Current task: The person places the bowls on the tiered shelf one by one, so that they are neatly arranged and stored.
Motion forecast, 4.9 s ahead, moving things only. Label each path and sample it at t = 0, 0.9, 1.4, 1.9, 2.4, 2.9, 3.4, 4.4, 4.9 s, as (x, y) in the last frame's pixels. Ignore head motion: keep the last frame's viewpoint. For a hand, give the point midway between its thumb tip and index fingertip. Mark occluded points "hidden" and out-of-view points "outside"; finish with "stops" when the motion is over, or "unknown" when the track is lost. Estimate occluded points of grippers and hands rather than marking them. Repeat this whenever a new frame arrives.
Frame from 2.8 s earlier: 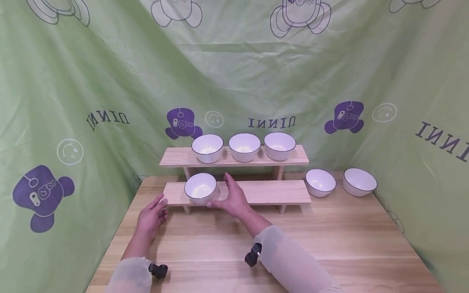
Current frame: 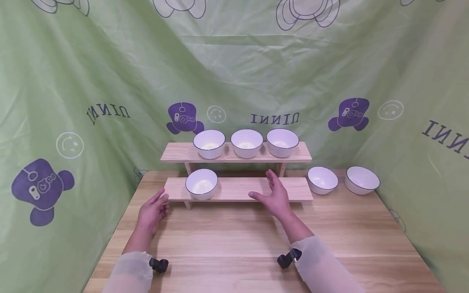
right hand: (260, 181) (273, 181) (277, 181) (287, 179) (297, 177) (309, 176) (316, 175) (324, 177) (324, 180)

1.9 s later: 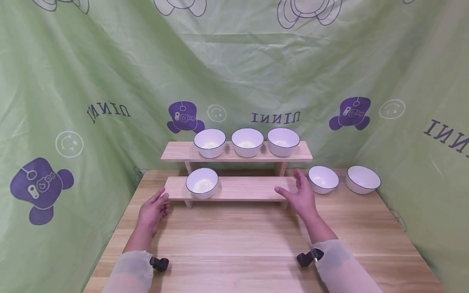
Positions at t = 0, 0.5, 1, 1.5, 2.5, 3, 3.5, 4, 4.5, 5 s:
right hand: (288, 178) (298, 177) (309, 175) (317, 174) (325, 176) (325, 179) stops

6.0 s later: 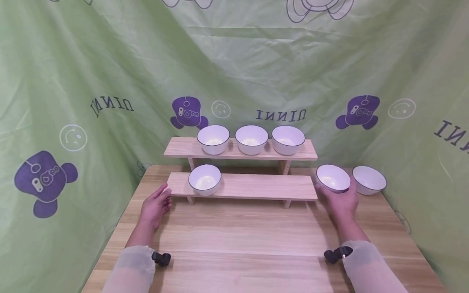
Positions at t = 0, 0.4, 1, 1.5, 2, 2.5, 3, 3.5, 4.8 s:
white bowl with dark rim: (333, 179) (332, 178) (327, 177) (318, 177) (307, 180) (299, 182) (290, 183) (281, 183) (256, 183)
right hand: (336, 181) (337, 180) (332, 179) (323, 178) (313, 182) (304, 184) (294, 185) (284, 185) (260, 185)

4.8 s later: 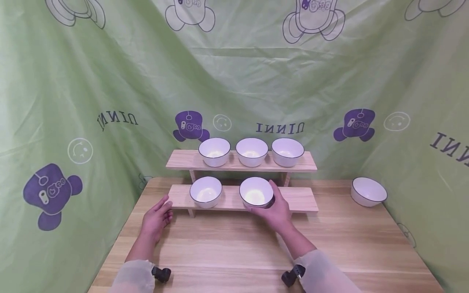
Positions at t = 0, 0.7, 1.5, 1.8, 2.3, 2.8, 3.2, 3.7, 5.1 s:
white bowl with dark rim: (256, 193) (247, 192) stops
right hand: (260, 195) (251, 193) (249, 193) (249, 193) (252, 192) (261, 190) (265, 190) (271, 190) (291, 193)

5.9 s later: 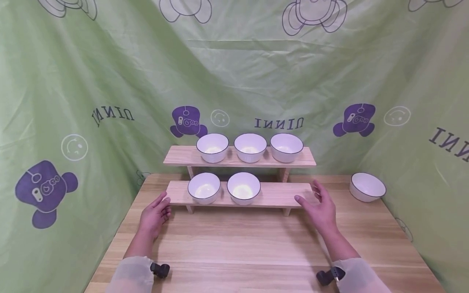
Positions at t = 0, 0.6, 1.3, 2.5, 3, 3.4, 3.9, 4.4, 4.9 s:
right hand: (307, 189) (320, 191) (338, 190) (365, 193) (371, 192) (374, 194) (376, 192) (374, 188) (373, 187)

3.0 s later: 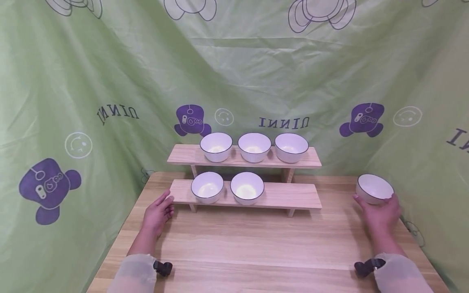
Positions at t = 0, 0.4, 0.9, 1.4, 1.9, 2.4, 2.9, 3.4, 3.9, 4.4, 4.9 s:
white bowl with dark rim: (374, 189) (374, 189) (375, 188) (375, 187) (375, 187) (374, 187) (375, 188) (373, 188) (371, 187) (368, 189) (364, 190)

